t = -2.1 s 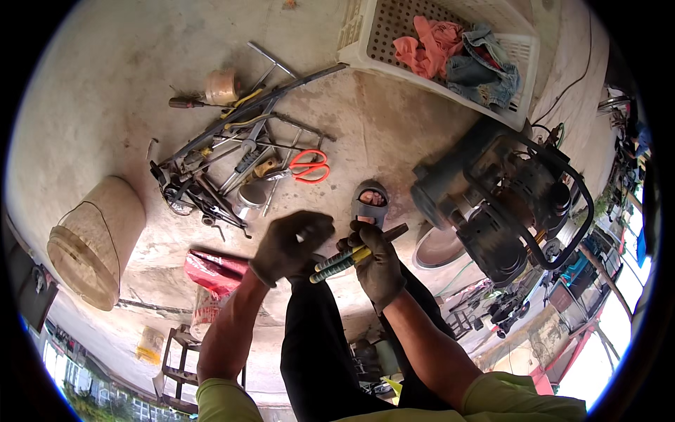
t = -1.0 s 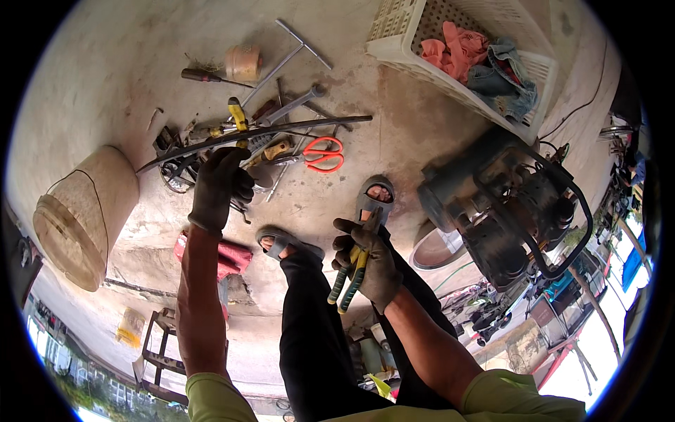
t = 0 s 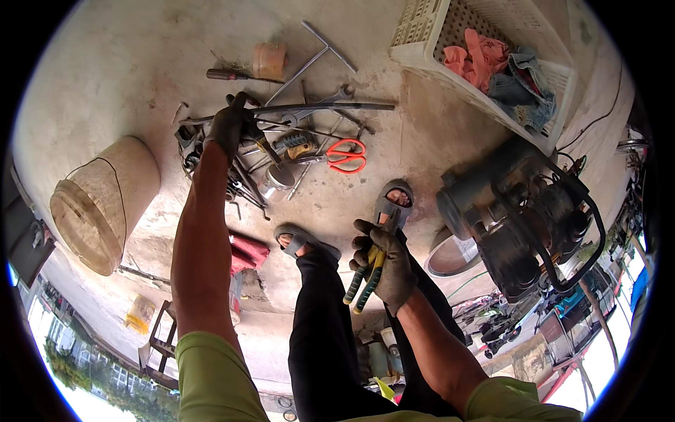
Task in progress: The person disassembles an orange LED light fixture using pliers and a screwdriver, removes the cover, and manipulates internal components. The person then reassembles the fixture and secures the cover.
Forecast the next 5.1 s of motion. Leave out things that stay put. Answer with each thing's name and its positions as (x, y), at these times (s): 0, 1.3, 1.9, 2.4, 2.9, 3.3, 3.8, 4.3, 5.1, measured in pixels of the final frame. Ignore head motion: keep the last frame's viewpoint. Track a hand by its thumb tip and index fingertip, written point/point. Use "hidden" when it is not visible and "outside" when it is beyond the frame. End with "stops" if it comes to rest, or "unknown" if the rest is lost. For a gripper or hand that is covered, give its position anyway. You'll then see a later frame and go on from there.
green and yellow handled pliers: (372, 266) (361, 267) (358, 269) (428, 367) (404, 391) (362, 398) (385, 387) (400, 376) (434, 373)
black and yellow handled pliers: hidden (335, 238) (337, 242) (434, 381) (392, 408) (356, 412) (388, 395) (398, 389) (446, 373)
small rusty hammer: hidden (230, 195) (219, 202) (232, 406) hidden hidden hidden (563, 321) (545, 330)
left hand: (243, 92)/(250, 110) (253, 180)/(253, 182) (200, 224)/(194, 223) outside/(255, 398) (213, 332)/(206, 334) (442, 350)/(427, 349) (497, 345)/(494, 341) (558, 325)/(559, 320) (530, 338)/(531, 334)
right hand: (378, 227)/(360, 221) (345, 249)/(344, 260) (343, 249)/(338, 257) (419, 369)/(402, 347) (394, 397)/(392, 393) (356, 404)/(354, 397) (381, 393)/(375, 387) (404, 383)/(398, 370) (441, 374)/(435, 371)

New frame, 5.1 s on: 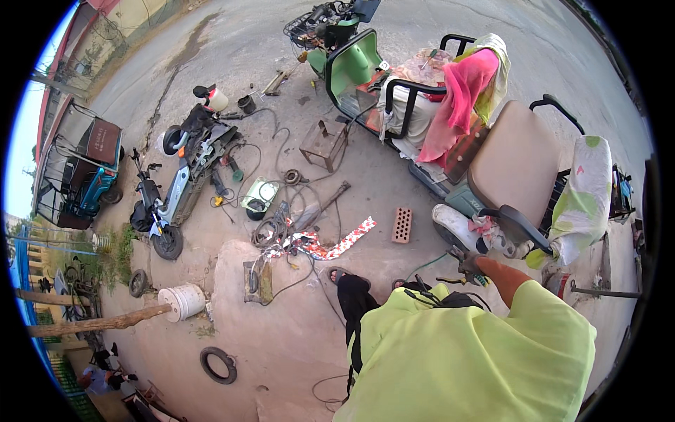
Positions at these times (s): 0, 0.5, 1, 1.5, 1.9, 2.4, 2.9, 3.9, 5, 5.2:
green and yellow handled pliers: (460, 256) (429, 253) (412, 210) (362, 151) (327, 148) (301, 115) (289, 86) (273, 48) (292, 68) (292, 63)
black and yellow handled pliers: (456, 280) (431, 255) (408, 232) (357, 170) hidden hidden hidden (270, 43) (289, 65) (289, 65)
small rusty hammer: (321, 388) (274, 343) (230, 265) (203, 196) (191, 154) (212, 74) (250, 47) (311, 16) (306, 67) (306, 67)
left hand: (340, 373)/(340, 374) (280, 339)/(280, 341) (257, 275)/(258, 279) (235, 226)/(237, 226) (198, 145)/(198, 150) (214, 70)/(212, 74) (258, 33)/(255, 36) (307, 12)/(309, 14) (303, 30)/(301, 37) (309, 6)/(304, 11)
right hand: (460, 273)/(464, 268) (436, 277)/(432, 271) (415, 233)/(415, 228) (356, 160)/(363, 160) (318, 154)/(325, 157) (288, 118)/(296, 121) (275, 85)/(280, 88) (269, 44)/(269, 50) (298, 65)/(300, 69) (297, 60)/(300, 65)

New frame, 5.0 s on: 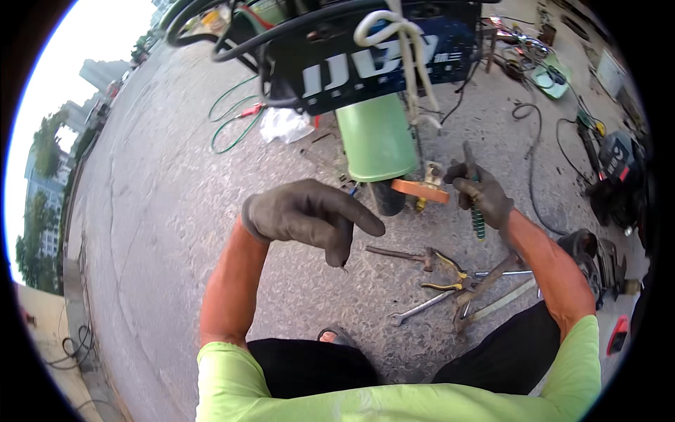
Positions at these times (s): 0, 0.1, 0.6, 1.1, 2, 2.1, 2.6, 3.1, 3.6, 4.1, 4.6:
green and yellow handled pliers: (474, 192) (470, 189) (468, 181) (477, 197) (478, 247) (487, 236) (472, 224) (449, 218) (450, 219) (456, 217) (472, 207)
orange LED light fixture: (420, 191) (423, 192) (424, 191) (427, 223) (413, 206) (412, 206) (416, 205) (418, 207) (421, 212) (424, 210) (431, 182)
left hand: (316, 247)/(365, 231) (89, 231)/(118, 176) (68, 223)/(85, 143) (418, 249)/(424, 198) (420, 216)/(424, 186) (420, 215)/(422, 187) (422, 215)/(426, 188) (421, 221)/(430, 193) (422, 223)/(434, 196) (423, 228)/(432, 194) (385, 172)/(394, 186)
right hand: (452, 182)/(449, 177) (452, 178)/(446, 170) (446, 182)/(439, 166) (459, 197)/(437, 176) (470, 254)/(452, 246) (470, 253)/(460, 254) (465, 261)/(458, 232) (448, 264)/(445, 210) (455, 255)/(450, 201) (454, 257)/(447, 205) (469, 251)/(459, 229)

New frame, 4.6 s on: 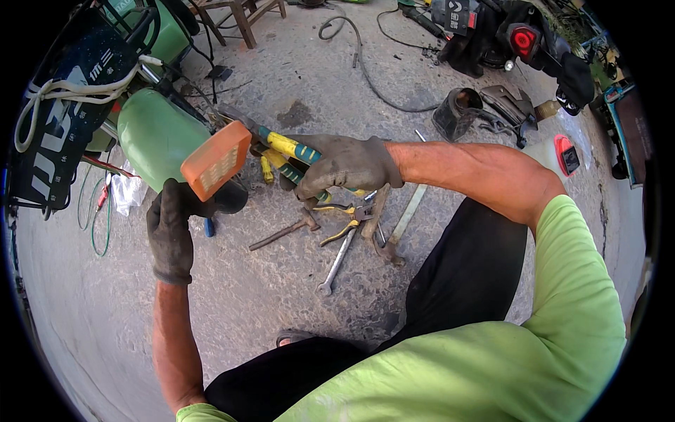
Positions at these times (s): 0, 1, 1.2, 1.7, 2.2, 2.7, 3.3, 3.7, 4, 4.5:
green and yellow handled pliers: (280, 151) (326, 165) (340, 173) (345, 175) (315, 169) (286, 174) (294, 170) (291, 171) (293, 176) (287, 173)
orange LED light fixture: (216, 160) (271, 189) (283, 205) (289, 185) (267, 173) (235, 174) (248, 156) (244, 153) (241, 159) (238, 164)
left hand: (173, 183)/(199, 187) (333, 202)/(325, 199) (340, 203)/(332, 200) (375, 200)/(368, 196) (335, 226)/(328, 223) (193, 253)/(195, 249) (60, 329)/(63, 341) unknown
right hand: (306, 196)/(284, 181) (344, 220)/(310, 187) (346, 227)/(306, 194) (352, 214)/(311, 202) (337, 202)/(296, 188) (309, 204)/(279, 196) (313, 198)/(264, 165) (307, 200)/(262, 164) (307, 203)/(259, 168) (308, 204)/(263, 184)

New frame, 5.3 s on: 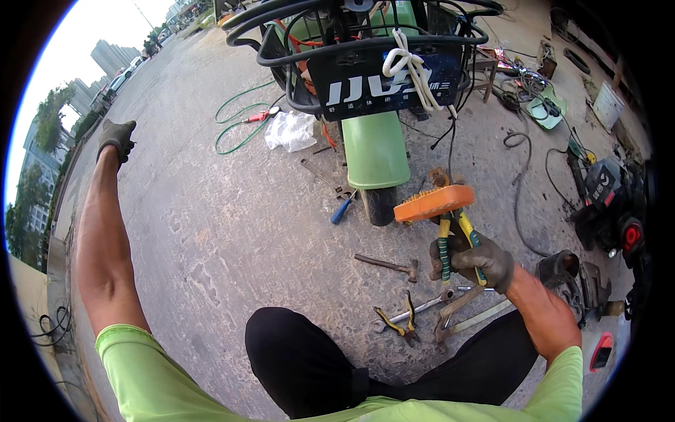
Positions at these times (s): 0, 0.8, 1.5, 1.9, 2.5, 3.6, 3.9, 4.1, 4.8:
green and yellow handled pliers: (457, 236) (455, 237) (456, 237) (455, 237) (454, 236) (453, 238) (456, 237) (445, 231) (448, 219)
orange LED light fixture: (435, 204) (432, 204) (432, 204) (432, 204) (429, 203) (429, 204) (432, 203) (409, 195) (419, 177)
left hand: (132, 120)/(114, 124) (130, 128)/(109, 124) (131, 126)/(109, 121) (127, 122)/(109, 122) (136, 131)/(129, 138) (117, 117)/(102, 117) (176, 154)/(168, 160) (275, 235)/(270, 232) (454, 299)/(453, 283)
right hand: (455, 264)/(432, 218) (455, 264)/(433, 233) (455, 265)/(431, 224) (454, 265)/(432, 219) (453, 264)/(431, 223) (454, 263)/(431, 225) (453, 264)/(434, 232) (440, 260)/(429, 254) (442, 269)/(436, 255)

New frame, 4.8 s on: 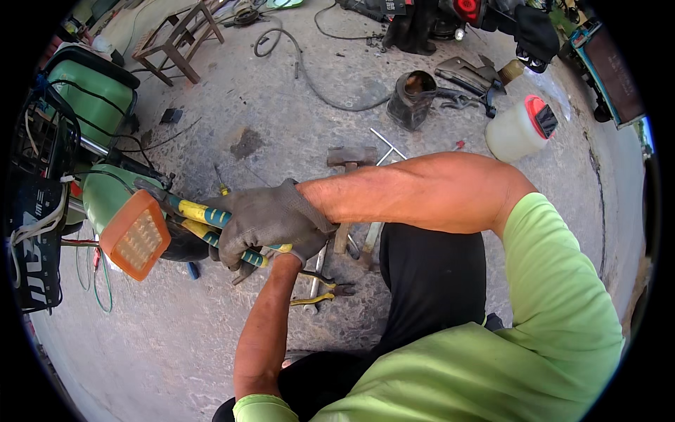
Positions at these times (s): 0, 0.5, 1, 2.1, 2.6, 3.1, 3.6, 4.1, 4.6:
green and yellow handled pliers: (206, 222) (221, 208) (226, 200) (253, 215) (244, 221) (241, 219) (238, 217) (233, 220) (232, 221)
orange LED light fixture: (136, 234) (146, 217) (149, 209) (212, 236) (203, 214) (202, 211) (198, 211) stops
silver T-handle socket wrench: (386, 152) (386, 152) (386, 152) (386, 152) (287, 312) (214, 370) (183, 395) stops
large wooden-handled hammer: (350, 164) (350, 164) (341, 149) (334, 144) (264, 222) (264, 222) (264, 222) hidden hidden
left hand: (339, 228)/(327, 213) (348, 220)/(338, 206) (322, 211)/(317, 199) (344, 211)/(344, 204) (295, 281)/(290, 271) (270, 287)/(264, 278) (238, 300)/(230, 285) unknown
right hand: (250, 271)/(234, 261) (236, 254)/(220, 230) (250, 248)/(234, 231) (276, 251)/(246, 234) (265, 255)/(221, 222) (262, 248)/(218, 213) (257, 248)/(216, 215) (255, 242)/(215, 218) (256, 247)/(212, 219)

